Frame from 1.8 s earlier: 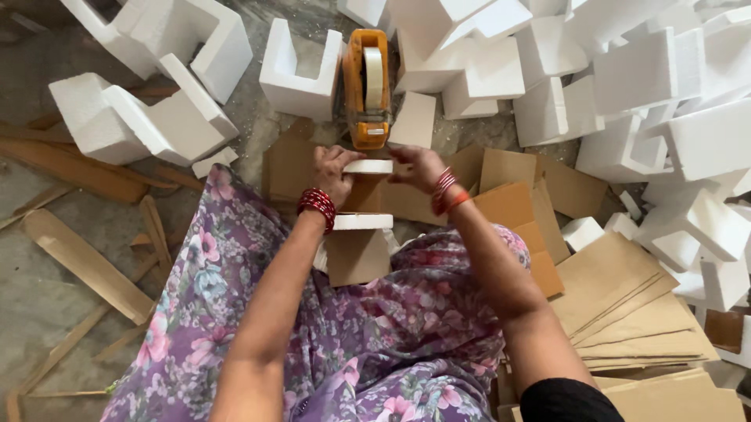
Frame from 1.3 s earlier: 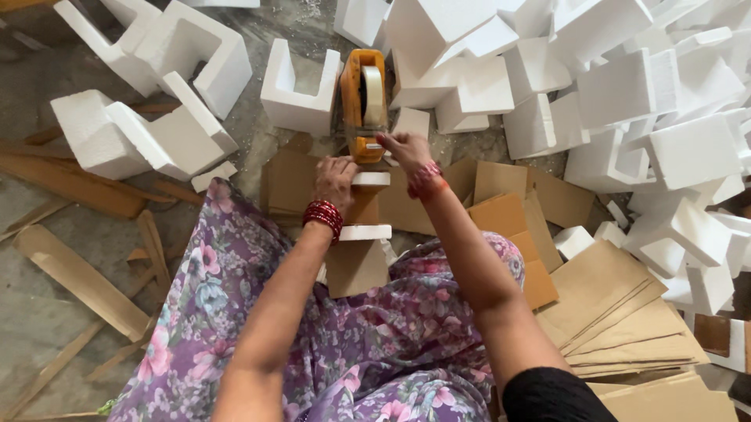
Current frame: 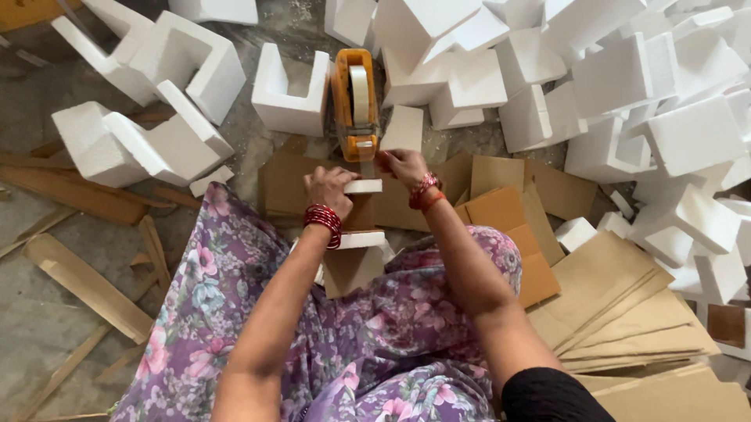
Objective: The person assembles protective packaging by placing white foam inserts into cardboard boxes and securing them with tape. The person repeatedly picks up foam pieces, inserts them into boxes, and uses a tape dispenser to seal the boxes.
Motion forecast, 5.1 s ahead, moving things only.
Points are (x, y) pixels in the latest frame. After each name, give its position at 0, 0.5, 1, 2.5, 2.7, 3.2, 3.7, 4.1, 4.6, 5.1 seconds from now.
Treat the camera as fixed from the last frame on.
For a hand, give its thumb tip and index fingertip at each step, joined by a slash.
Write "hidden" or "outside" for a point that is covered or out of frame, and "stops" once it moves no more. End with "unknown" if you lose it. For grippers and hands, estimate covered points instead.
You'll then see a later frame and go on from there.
foam insert wrapped in brown cardboard: (359, 213) (363, 215) (360, 217) (374, 201) (376, 205) (376, 213) (378, 216) (377, 215) (376, 223) (379, 225)
left hand: (339, 194)/(357, 178) (343, 193)/(352, 182) (340, 197)/(351, 186) (356, 181)/(358, 163) (354, 185)/(364, 165) (354, 198)/(369, 175) (349, 192)/(359, 177) (361, 197)/(360, 185) (366, 202)/(364, 191) (363, 201)/(360, 192)
right hand: (384, 155)/(380, 158) (363, 153)/(363, 157) (367, 187)/(367, 184) (369, 146)/(374, 156) (371, 200)/(368, 205) (372, 206)/(371, 201) (379, 207)/(378, 207) (362, 153)/(367, 164) (364, 157)/(365, 160) (366, 169)/(371, 165)

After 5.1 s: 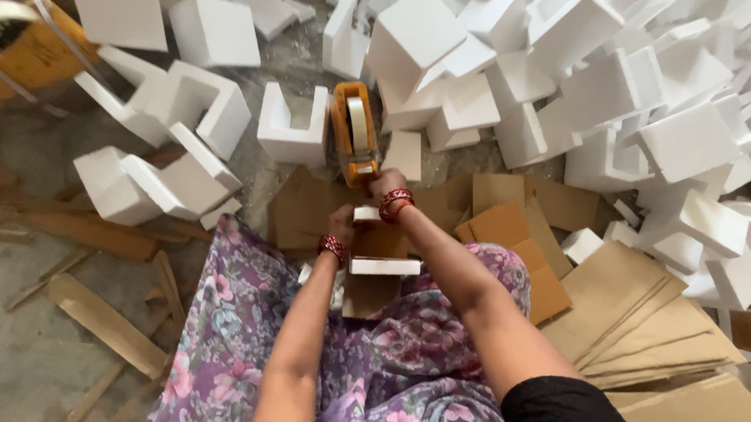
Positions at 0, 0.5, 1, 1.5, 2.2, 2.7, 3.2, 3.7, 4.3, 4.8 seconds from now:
foam insert wrapped in brown cardboard: (383, 241) (379, 240) (379, 234) (365, 238) (351, 238) (354, 232) (352, 235) (356, 232) (360, 231) (357, 241)
left hand: (366, 219)/(362, 210) (367, 221)/(364, 200) (356, 222)/(346, 203) (327, 224)/(325, 227) (328, 223)/(347, 195) (336, 216)/(350, 193) (338, 216)/(353, 195) (341, 215)/(354, 195) (343, 217)/(357, 198) (341, 224)/(357, 205)
right hand: (367, 187)/(372, 183) (375, 208)/(383, 199) (375, 215)/(375, 200) (379, 224)/(390, 214) (368, 218)/(363, 188) (366, 210)/(362, 183) (374, 157)/(378, 156) (384, 208)/(385, 210) (373, 211)/(384, 198) (377, 185)/(377, 188)

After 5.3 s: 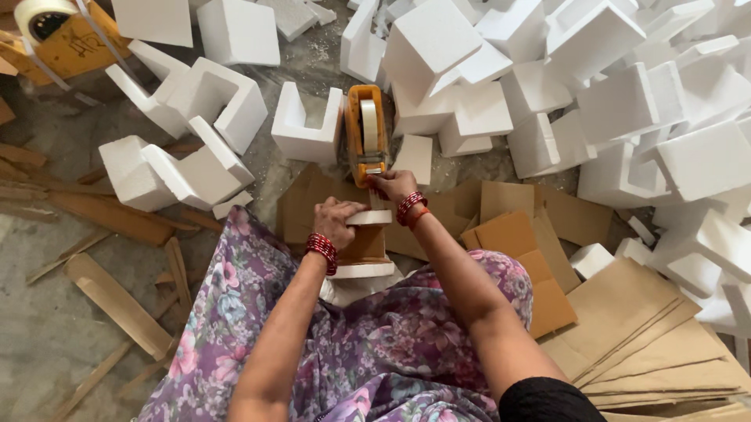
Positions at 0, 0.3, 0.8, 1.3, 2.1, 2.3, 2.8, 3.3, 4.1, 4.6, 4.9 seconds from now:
foam insert wrapped in brown cardboard: (361, 244) (367, 241) (369, 250) (369, 243) (394, 233) (395, 235) (396, 237) (391, 233) (395, 240) stops
left hand: (349, 225)/(364, 208) (350, 226)/(368, 208) (353, 230)/(366, 212) (343, 225)/(348, 207) (379, 217)/(377, 198) (380, 219)/(378, 198) (380, 219)/(376, 200) (372, 216)/(374, 196) (369, 225)/(382, 202) (373, 217)/(371, 200) (377, 227)/(372, 209)
right hand: (371, 177)/(372, 183) (386, 209)/(387, 206) (394, 210)/(393, 189) (376, 225)/(382, 204) (383, 152)/(392, 161) (382, 153)/(393, 167) (381, 151)/(383, 163) (383, 207)/(381, 213) (383, 239)/(383, 224) (386, 237)/(387, 233) (379, 180)/(384, 185)

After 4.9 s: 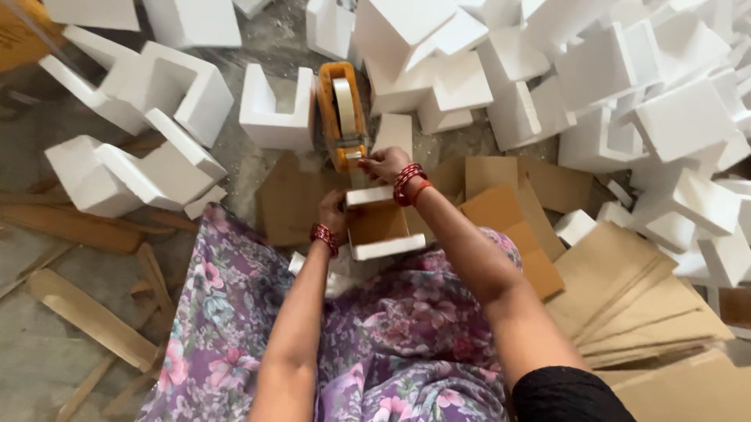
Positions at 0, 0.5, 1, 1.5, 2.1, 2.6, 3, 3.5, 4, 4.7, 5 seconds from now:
foam insert wrapped in brown cardboard: (381, 223) (382, 229) (381, 233) (380, 230) (383, 226) (367, 213) (359, 207) (363, 200) (369, 204) (366, 224) (372, 234)
left hand: (362, 209)/(356, 191) (366, 216)/(357, 194) (365, 214)/(355, 197) (364, 214)/(352, 191) (357, 214)/(348, 193) (347, 199)/(353, 178) (343, 193)/(342, 175) (344, 185)/(344, 168) (344, 193)/(348, 175) (347, 211)/(350, 191) (352, 222)/(354, 201)
right hand: (361, 160)/(367, 165) (354, 157)/(353, 163) (353, 175)/(362, 173) (366, 197)/(375, 188) (385, 203)/(378, 184) (394, 192)/(401, 153) (379, 146)/(378, 140) (368, 182)/(367, 185) (360, 211)/(363, 198) (371, 184)/(369, 182) (354, 158)/(356, 167)

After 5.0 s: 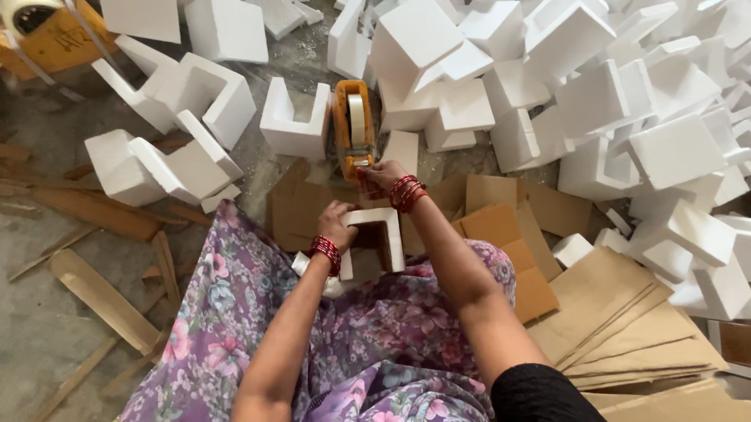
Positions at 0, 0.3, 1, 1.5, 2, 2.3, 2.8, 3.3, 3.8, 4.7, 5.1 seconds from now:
foam insert wrapped in brown cardboard: (371, 239) (375, 238) (362, 253) (363, 261) (356, 250) (356, 249) (341, 244) (410, 242) hidden hidden hidden
white U-shaped foam insert: (674, 154) (674, 154) (674, 154) (674, 154) (674, 154) (674, 154) (674, 154) (674, 154) (674, 154) (684, 140) (460, 199)
left hand: (353, 226)/(357, 206) (356, 225)/(357, 207) (352, 262)/(351, 247) (353, 270)/(354, 265) (334, 245)/(333, 242) (335, 248)/(334, 246) (314, 242)/(310, 238) (354, 220)/(353, 208) (370, 275)/(370, 261) (291, 284)/(290, 277) (278, 221)/(274, 210)
right hand: (360, 167)/(361, 176) (360, 167)/(361, 173) (354, 223)/(363, 215) (355, 227)/(358, 208) (352, 268)/(342, 263) (341, 249)/(337, 242) (393, 276)/(405, 248) (454, 246)/(461, 221) (627, 219)/(659, 199) (703, 155)/(715, 150) (476, 181)/(476, 170)

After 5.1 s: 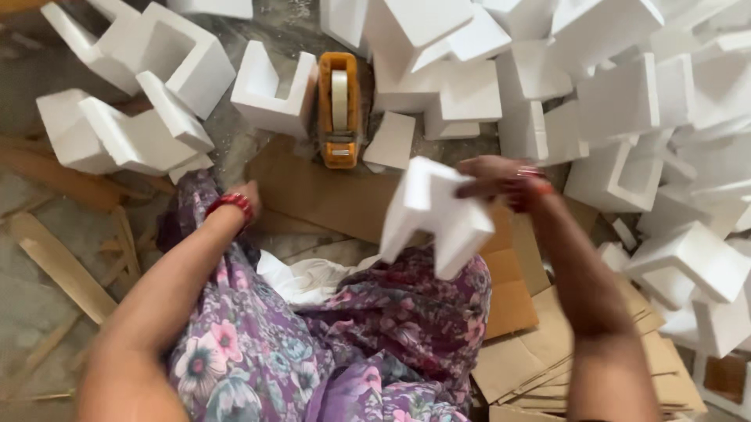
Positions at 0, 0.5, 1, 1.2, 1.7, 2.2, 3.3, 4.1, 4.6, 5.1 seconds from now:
white U-shaped foam insert: (435, 216) (366, 165) (382, 181) (365, 193) (317, 200) (316, 199) (311, 195) (306, 214) stops
long brown cardboard strip: (340, 197) (343, 206) (336, 195) (341, 202) (347, 203) (352, 198) (331, 201) (311, 224) (299, 227) (298, 221)
left hand: (252, 215)/(249, 202) (284, 186)/(266, 171) (247, 194)/(240, 190) (254, 213)/(245, 209) (270, 223)/(269, 217) (307, 212)/(298, 224) (299, 199)/(290, 204) (294, 259)/(321, 193) stops
right hand: (459, 194)/(463, 177) (367, 182)/(391, 140) (373, 195)/(386, 164) (349, 212)/(365, 178) (284, 232)/(307, 187) (296, 229)/(302, 191) (335, 205)/(357, 182) (321, 200)/(320, 170) (322, 219)/(332, 181) (321, 210)/(328, 180)

